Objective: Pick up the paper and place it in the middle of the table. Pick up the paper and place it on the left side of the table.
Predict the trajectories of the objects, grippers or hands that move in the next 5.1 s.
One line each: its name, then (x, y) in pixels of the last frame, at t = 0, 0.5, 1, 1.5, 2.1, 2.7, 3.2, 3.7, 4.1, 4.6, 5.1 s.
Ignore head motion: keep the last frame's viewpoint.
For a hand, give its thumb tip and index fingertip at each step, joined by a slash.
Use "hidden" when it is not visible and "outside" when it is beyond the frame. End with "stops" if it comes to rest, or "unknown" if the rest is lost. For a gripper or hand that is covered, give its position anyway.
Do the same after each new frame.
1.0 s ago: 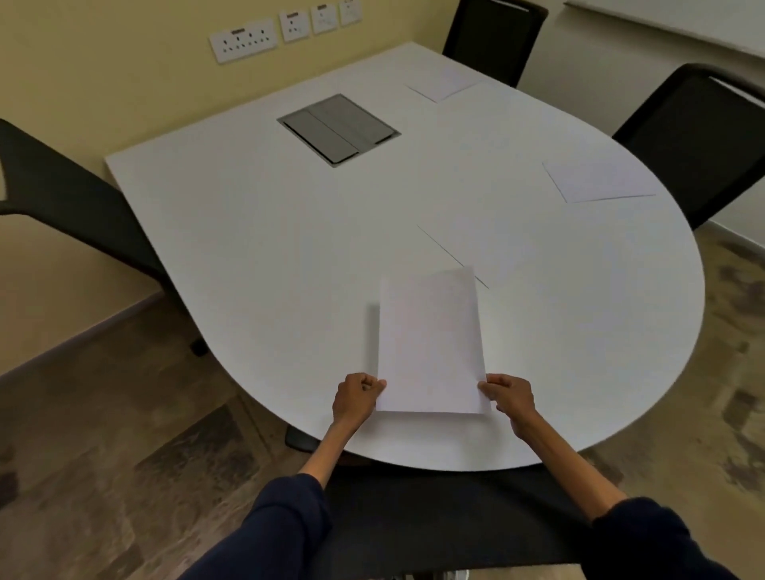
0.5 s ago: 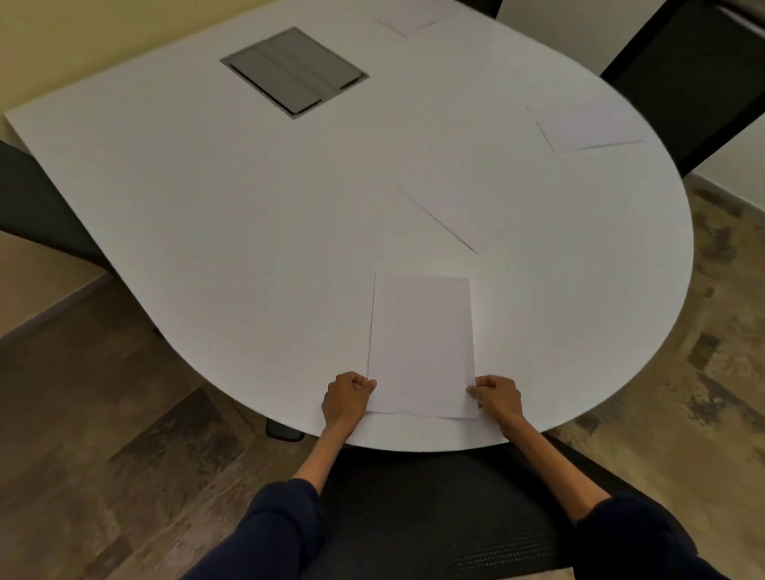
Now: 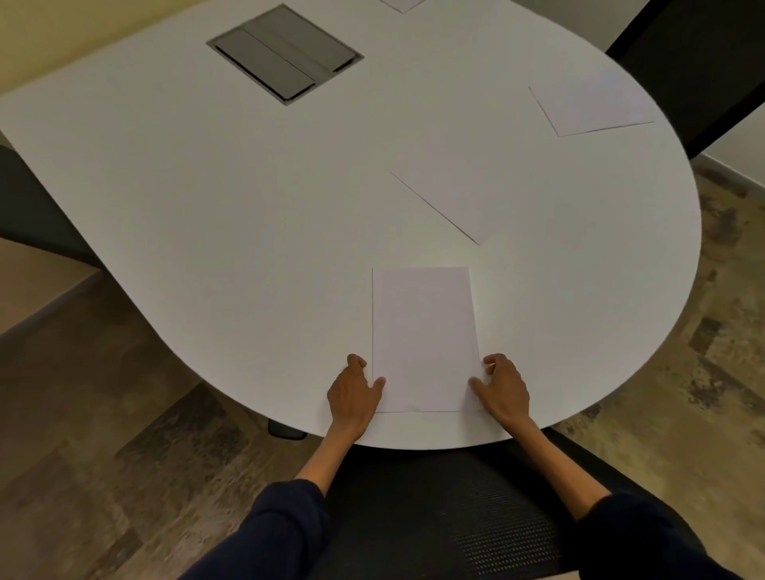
white sheet of paper: (457, 195) (457, 195) (457, 195) (457, 195) (457, 195) (457, 195) (457, 195) (459, 195) (463, 190) (458, 185) (420, 228)
left hand: (383, 378)/(363, 366) (401, 374)/(384, 341) (425, 342)/(407, 313) (575, 295)/(542, 265) (707, 249)/(664, 224) (527, 206)/(501, 198) (484, 213)/(460, 217) (486, 218)/(453, 222) (480, 212)/(481, 218) (489, 206)/(468, 217) (499, 276)/(486, 287)
right hand: (472, 379)/(487, 363) (448, 383)/(462, 346) (481, 341)/(502, 312) (675, 296)/(685, 258) outside (620, 172)/(617, 157) (540, 171)/(536, 161) (515, 193)/(518, 180) (519, 188)/(520, 181) (521, 170)/(520, 177) (502, 199)/(492, 200)

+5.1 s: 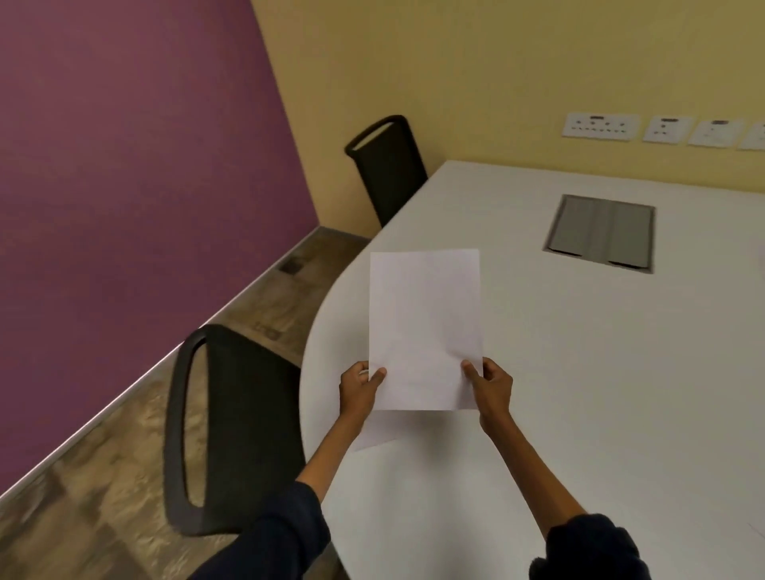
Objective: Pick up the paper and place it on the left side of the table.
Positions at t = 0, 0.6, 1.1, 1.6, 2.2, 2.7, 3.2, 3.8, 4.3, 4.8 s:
white sheet of paper: (426, 330) (138, 346) (31, 331) (109, 235) (223, 167) (306, 131) (398, 94) (471, 122) (458, 174) (452, 191)
left hand: (384, 369)/(380, 370) (88, 413)/(88, 415) outside (74, 272)/(77, 276) (194, 186)/(196, 187) (279, 145)/(281, 147) (370, 104)/(370, 104) (451, 123)/(459, 121) (448, 169)/(461, 170) (444, 185)/(459, 185)
right hand: (464, 366)/(465, 364) (189, 369)/(196, 367) (85, 347)/(86, 347) (140, 249)/(145, 252) (236, 181)/(241, 184) (306, 148)/(307, 149) (392, 117)/(394, 117) (452, 142)/(455, 141) (437, 187)/(438, 191) (432, 203)/(429, 203)

